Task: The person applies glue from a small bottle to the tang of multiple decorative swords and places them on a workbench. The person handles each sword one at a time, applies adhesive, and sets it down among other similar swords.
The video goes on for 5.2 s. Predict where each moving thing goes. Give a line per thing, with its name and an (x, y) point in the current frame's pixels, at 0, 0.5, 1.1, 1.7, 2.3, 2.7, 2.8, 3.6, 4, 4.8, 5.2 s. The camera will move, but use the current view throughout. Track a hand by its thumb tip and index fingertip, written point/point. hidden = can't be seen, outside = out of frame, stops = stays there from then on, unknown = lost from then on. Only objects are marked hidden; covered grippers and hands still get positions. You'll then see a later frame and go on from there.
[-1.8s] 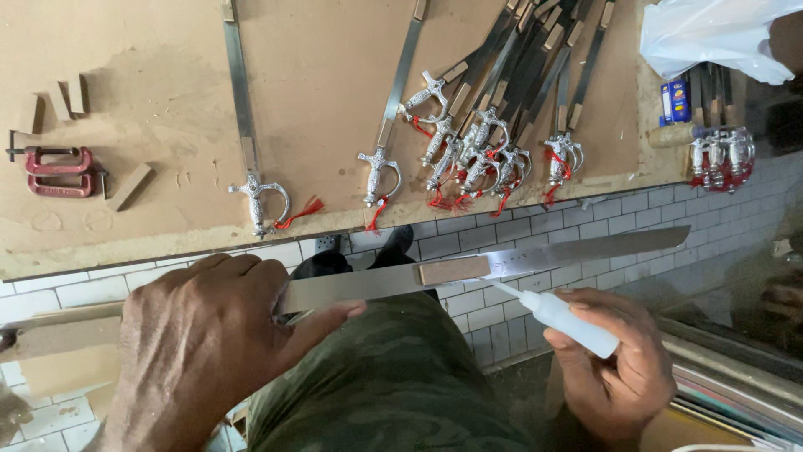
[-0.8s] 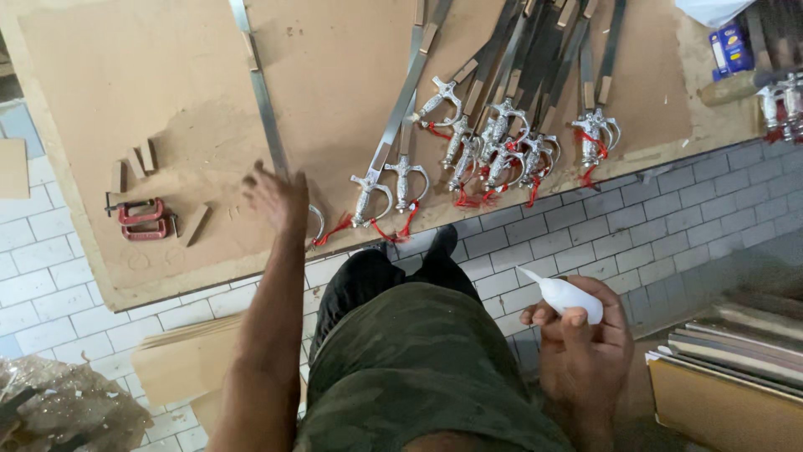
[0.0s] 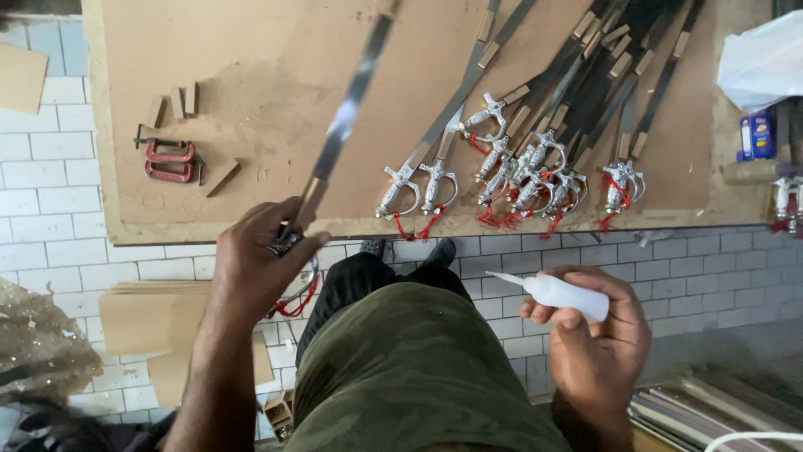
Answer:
small white glue bottle: (565, 296) (588, 353) (578, 355) (647, 347) (645, 350) (611, 360) (628, 356) (643, 360) (695, 305) (488, 208) (689, 294)
silver-hilted sword with red tassel: (345, 119) (510, 275) (574, 277) (570, 271) (593, 214) (594, 238) (596, 237) (631, 250) (616, 227) hidden hidden
left hand: (321, 231)/(305, 204) (425, 328)/(416, 314) (431, 345)/(438, 323) (453, 322)/(445, 307) (470, 290)/(487, 323) (482, 306)/(506, 326) (481, 308)/(501, 331) (468, 332)/(481, 348) (444, 324)/(466, 305) unknown
right hand: (569, 315)/(577, 281) (568, 360)/(602, 326) (550, 360)/(588, 326) (627, 342)/(667, 327) (635, 365)/(679, 321) (601, 372)/(658, 306) (613, 364)/(674, 302) (630, 364)/(702, 321) (713, 335)/(710, 281) (481, 217)/(487, 201) (692, 312)/(696, 282)

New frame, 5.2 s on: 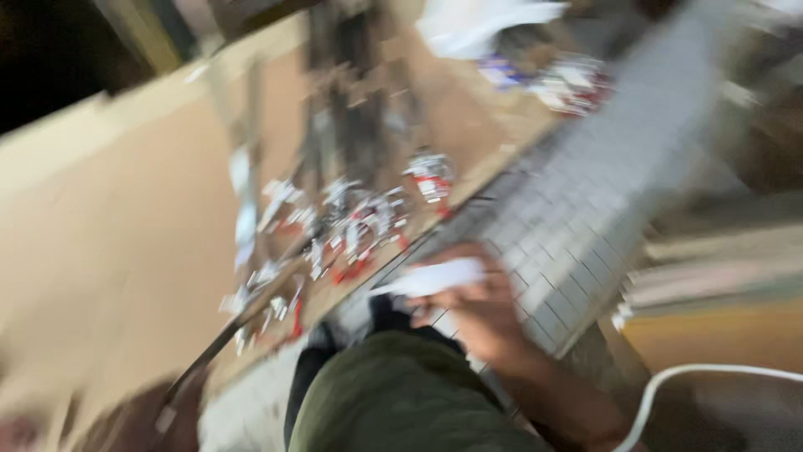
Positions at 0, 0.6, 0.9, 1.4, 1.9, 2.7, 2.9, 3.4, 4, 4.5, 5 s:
small white glue bottle: (439, 277) (531, 243) (539, 234) (554, 198) (507, 229) (514, 204) (520, 194) (508, 206) (475, 194) (448, 172) (280, 225)
silver-hilted sword with red tassel: hidden (345, 341) (360, 333) (341, 348) (344, 344) (336, 356) (338, 359) (332, 342) (223, 307) (116, 313) (84, 320)
right hand: (444, 294)/(443, 260) (525, 261)/(534, 208) (541, 247)/(533, 197) (551, 203)/(561, 146) (506, 242)/(512, 189) (503, 213)/(515, 171) (506, 205)/(524, 161) (505, 219)/(508, 172) (483, 202)/(478, 177) (460, 187)/(452, 163) (297, 228)/(291, 225)

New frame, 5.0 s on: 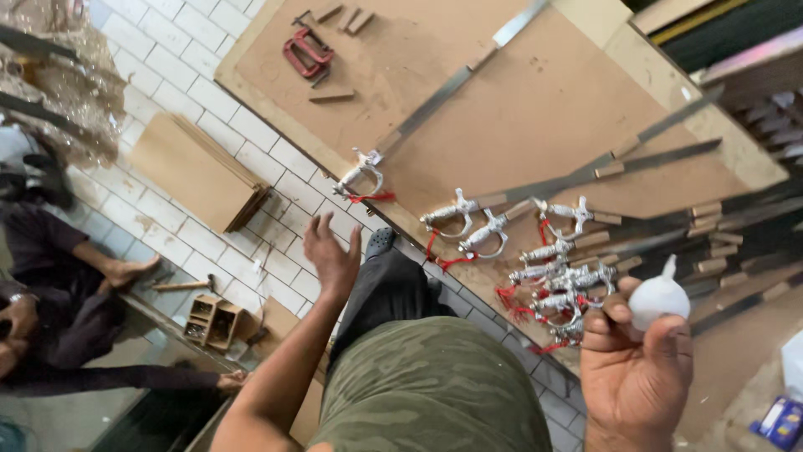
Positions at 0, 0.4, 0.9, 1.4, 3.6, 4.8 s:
small white glue bottle: (659, 301) (493, 211) (533, 208) (547, 283) (569, 310) outside
silver-hilted sword with red tassel: (445, 92) (435, 87) (432, 26) (420, 11) stops
pair of silver-hilted swords: (665, 220) (665, 220) (665, 220) (665, 220) (665, 220) (634, 239)
left hand: (362, 219)/(330, 200) (352, 185)/(333, 162) (366, 123)/(356, 112) (439, 141)/(430, 101) unknown
right hand: (677, 333)/(652, 306) (496, 222)/(486, 200) (529, 212)/(524, 197) (570, 282)/(568, 259) (590, 337)/(599, 318) outside

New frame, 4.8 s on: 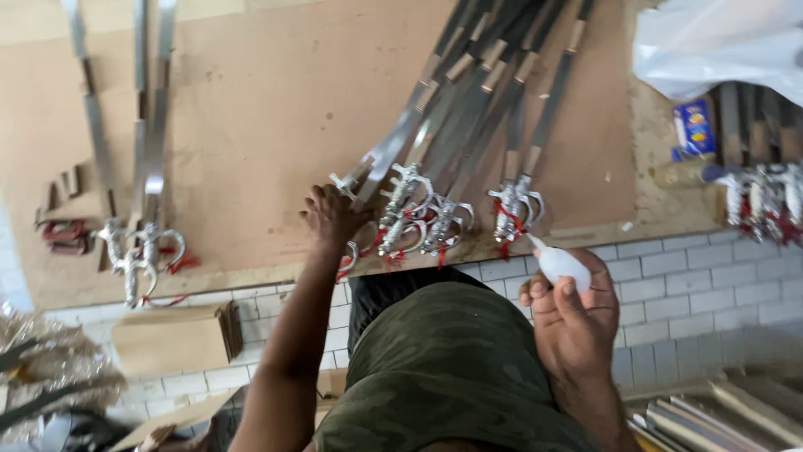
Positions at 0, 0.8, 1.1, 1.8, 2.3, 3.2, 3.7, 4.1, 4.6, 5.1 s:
small white glue bottle: (561, 266) (468, 233) (427, 231) (466, 257) (611, 211) (610, 162) stops
pair of silver-hilted swords: (408, 126) (295, 191) (214, 187) (124, 159) (123, 162) (120, 168) (120, 168) (120, 168) (120, 168) hidden
bunch of silver-hilted swords: (474, 107) (474, 107) (474, 107) (474, 107) (474, 107) (486, 112) (502, 101) (455, 127) (237, 143) (88, 148)
left hand: (378, 210)/(338, 190) (209, 269)/(175, 248) (158, 287)/(120, 276) (154, 226)/(86, 214) (410, 178)/(365, 135) (475, 173)/(427, 168) (482, 190)/(459, 190) (422, 224)/(403, 198) (213, 264)/(202, 235) (82, 240)/(63, 228)
right hand: (569, 282)/(570, 254) (420, 256)/(433, 233) (365, 258)/(380, 237) (411, 283)/(418, 243) (621, 226)/(604, 186) (549, 167)/(582, 151) (481, 170)/(487, 184) (425, 206)/(424, 194) (207, 246)/(210, 229) (29, 242)/(62, 237)

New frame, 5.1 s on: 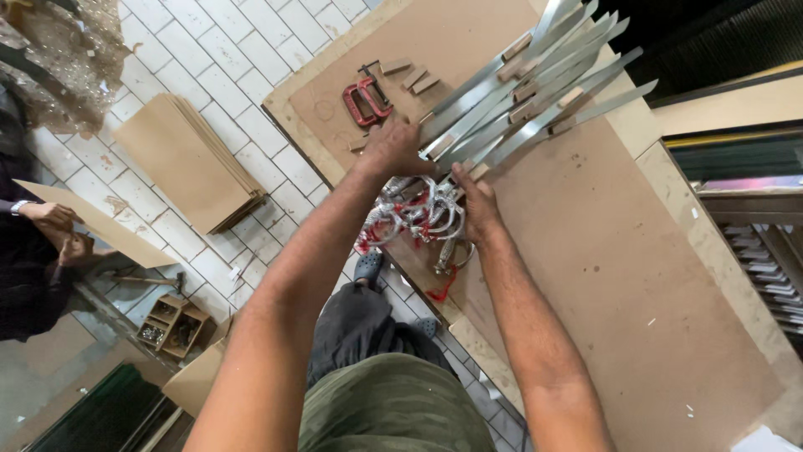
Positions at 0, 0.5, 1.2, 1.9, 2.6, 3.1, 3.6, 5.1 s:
bunch of silver-hilted swords: (502, 113) (485, 125) hidden hidden hidden hidden hidden hidden
left hand: (443, 168)/(424, 130) (452, 154)/(439, 106) (555, 379)/(575, 332) outside/(637, 418) outside outside outside outside
right hand: (448, 146)/(442, 152) (506, 301)/(509, 296) outside outside outside outside outside outside

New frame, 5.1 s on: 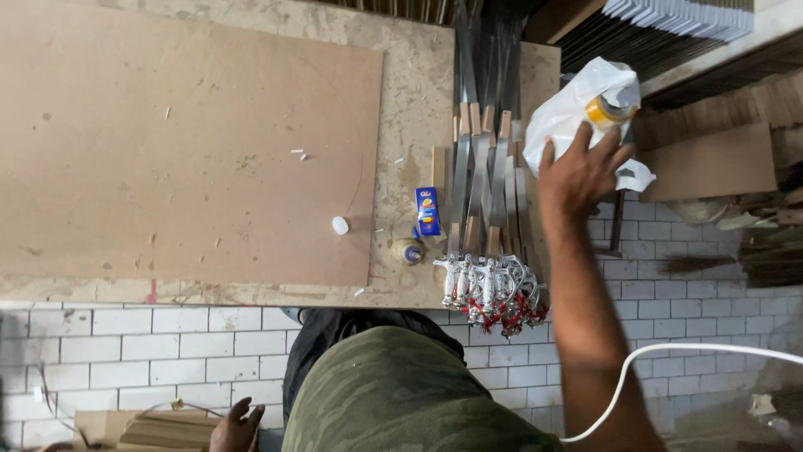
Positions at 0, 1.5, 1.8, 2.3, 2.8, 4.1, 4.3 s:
small white glue bottle: (340, 226) (340, 226) (340, 226) (340, 226) (341, 226) (203, 436) (203, 444)
white plastic bag: (583, 123) hidden hidden (539, 144) stops
silver-hilted sword with red tassel: hidden (291, 215) (190, 247) (66, 217) (145, 228) outside outside
left hand: (279, 388)/(257, 378) (202, 330)/(209, 271) (95, 370)/(136, 329) (1, 420)/(17, 401) (5, 415)/(9, 380) outside outside
right hand: (546, 147)/(585, 126) (330, 195)/(346, 173) (226, 215)/(238, 184) (339, 268)/(371, 243) (291, 232)/(329, 206) outside outside

